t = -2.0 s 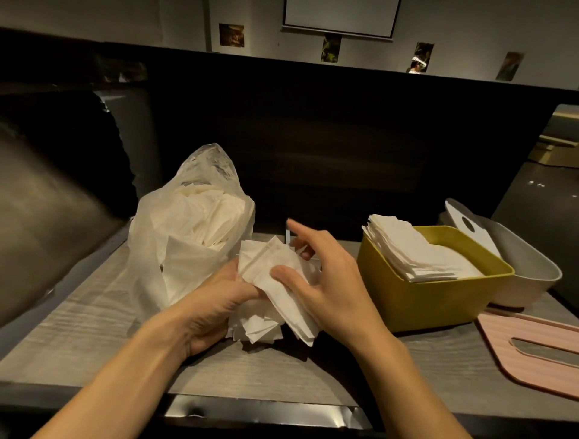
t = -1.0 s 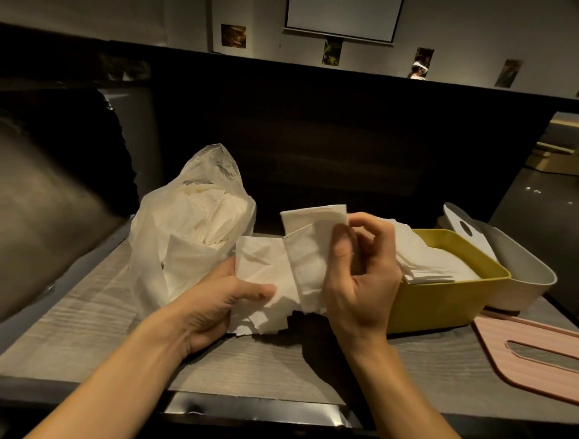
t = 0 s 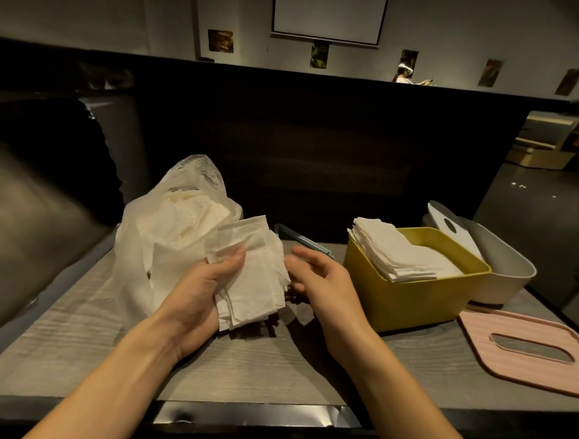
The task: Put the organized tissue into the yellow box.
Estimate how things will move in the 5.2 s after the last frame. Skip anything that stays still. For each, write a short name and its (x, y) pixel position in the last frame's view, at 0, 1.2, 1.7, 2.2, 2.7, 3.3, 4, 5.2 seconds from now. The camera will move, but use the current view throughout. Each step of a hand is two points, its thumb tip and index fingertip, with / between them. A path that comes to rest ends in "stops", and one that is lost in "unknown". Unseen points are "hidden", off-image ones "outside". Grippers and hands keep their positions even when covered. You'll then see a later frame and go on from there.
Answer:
stack of white tissues: (249, 273) (252, 281) (254, 285) (260, 286) (255, 287) (279, 268) (286, 275) (277, 280)
left hand: (246, 254)/(263, 252) (251, 259)/(259, 255) (247, 241)/(274, 247) (269, 289)/(271, 264) (262, 261)/(273, 260) (259, 268)/(261, 250) (253, 295)/(248, 213) (255, 291)/(249, 238)
right hand: (285, 253)/(290, 241) (321, 222)/(321, 204) (278, 235)/(276, 222) (341, 217)/(340, 207) (266, 253)/(279, 224) (302, 274)/(311, 240) (305, 290)/(319, 233) (292, 291)/(306, 234)

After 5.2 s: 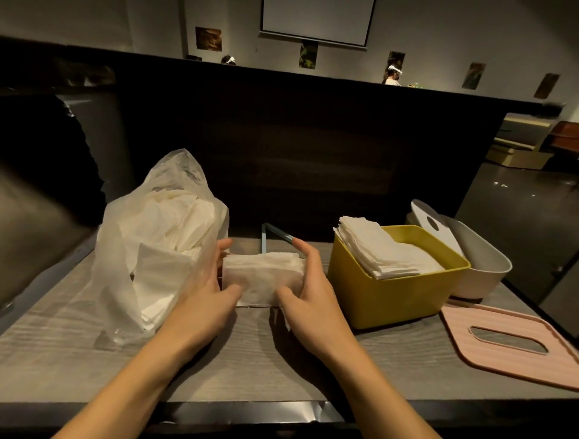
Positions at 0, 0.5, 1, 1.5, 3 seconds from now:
stack of white tissues: (262, 279) (259, 280) (269, 297) (371, 180) (408, 245)
left hand: (240, 290)/(235, 237) (231, 257)/(230, 246) (260, 257)/(265, 260) (382, 132)/(384, 140) (405, 217)/(411, 208)
right hand: (277, 289)/(291, 233) (281, 278)/(290, 247) (297, 294)/(294, 284) (460, 147)/(442, 138) (441, 267)/(411, 243)

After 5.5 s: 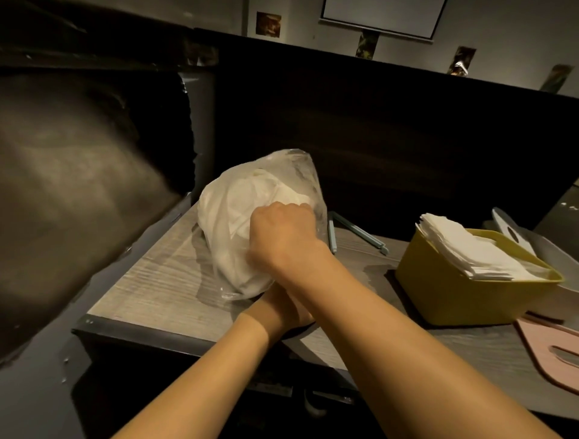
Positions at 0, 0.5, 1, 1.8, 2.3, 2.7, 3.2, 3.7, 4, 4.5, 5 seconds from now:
stack of white tissues: hidden (282, 206) (328, 249) (353, 268) (342, 271) (333, 264) (343, 262) (353, 264) (352, 271) (340, 252) (348, 247)
right hand: (259, 235)/(261, 226) (269, 230)/(281, 238) (347, 238)/(339, 219) (378, 236)/(375, 223) (368, 246)/(366, 232) (353, 252)/(362, 226) (353, 251)/(371, 216) (368, 241)/(374, 218) (373, 227)/(359, 222) (329, 218)/(331, 191) (238, 205)/(247, 173)

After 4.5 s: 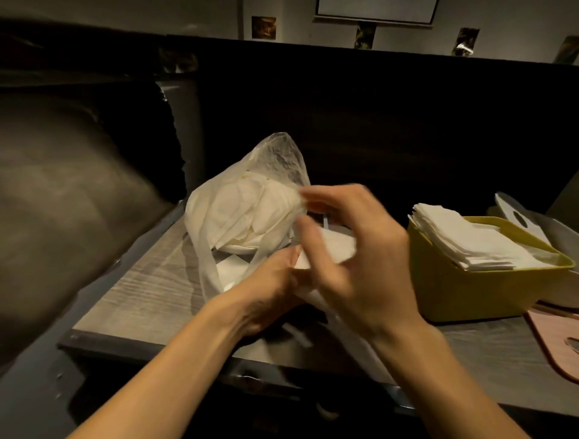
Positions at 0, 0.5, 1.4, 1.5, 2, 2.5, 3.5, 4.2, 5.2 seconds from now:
stack of white tissues: (326, 252) (337, 245) (325, 244) (328, 244) (323, 242) (333, 260) (333, 265) (338, 290) (335, 269)
left hand: (322, 274)/(336, 265) (307, 274)/(314, 253) (306, 259)/(313, 249) (306, 259)/(315, 250) (317, 247)/(336, 243) (332, 243)/(336, 235) (317, 234)/(334, 238) (353, 291)/(342, 265) (340, 277)/(337, 243)
right hand: (302, 217)/(302, 189) (222, 210)/(230, 177) (230, 190)/(235, 197) (237, 181)/(236, 175) (351, 223)/(352, 193) (352, 245)/(361, 219) (360, 235)/(358, 225) (338, 223)/(333, 210) (357, 227)/(366, 220)

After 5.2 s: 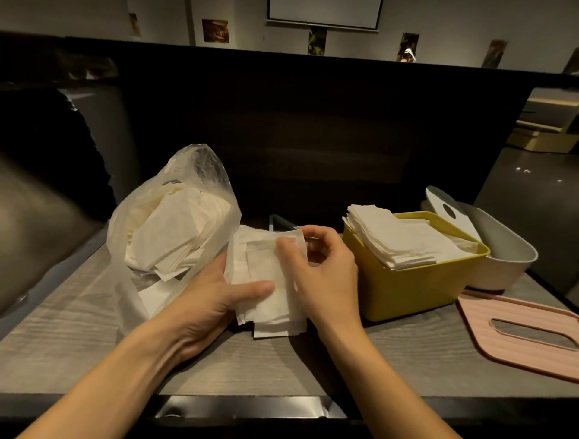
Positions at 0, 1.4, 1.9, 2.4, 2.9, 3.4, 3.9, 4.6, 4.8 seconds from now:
stack of white tissues: (269, 281) (256, 269) (251, 267) (260, 280) (259, 270) (270, 268) (264, 268) (267, 275) (256, 266)
left hand: (274, 288)/(272, 252) (241, 254)/(260, 248) (237, 253)/(247, 243) (249, 251)/(269, 250) (263, 266)/(267, 247) (275, 295)/(266, 251) (262, 283)/(263, 247) (264, 247)/(279, 249) (242, 238)/(270, 242)
right hand: (288, 234)/(297, 227) (290, 248)/(281, 254) (315, 232)/(314, 224) (278, 252)/(284, 204) (286, 249)/(287, 230) (306, 235)/(306, 233) (268, 267)/(277, 243) (269, 268)/(265, 260) (283, 264)/(286, 265)

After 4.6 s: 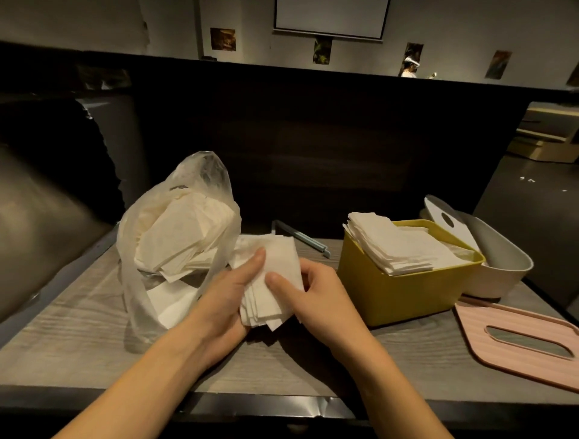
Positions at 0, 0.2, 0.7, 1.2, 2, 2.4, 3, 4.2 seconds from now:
stack of white tissues: (269, 279) (259, 270) (275, 275) (283, 279) (274, 279) (292, 261) (420, 224) (425, 236)
left hand: (266, 251)/(281, 254) (245, 242)/(273, 247) (262, 296)/(259, 237) (274, 239)/(271, 228) (255, 262)/(250, 243) (279, 227)/(286, 229) (401, 196)/(403, 195) (362, 216)/(365, 209)
right hand: (271, 272)/(267, 264) (285, 269)/(287, 269) (284, 292)/(294, 237) (292, 289)/(305, 232) (296, 280)/(302, 250) (323, 250)/(323, 236) (461, 216)/(448, 212) (453, 236)/(431, 231)

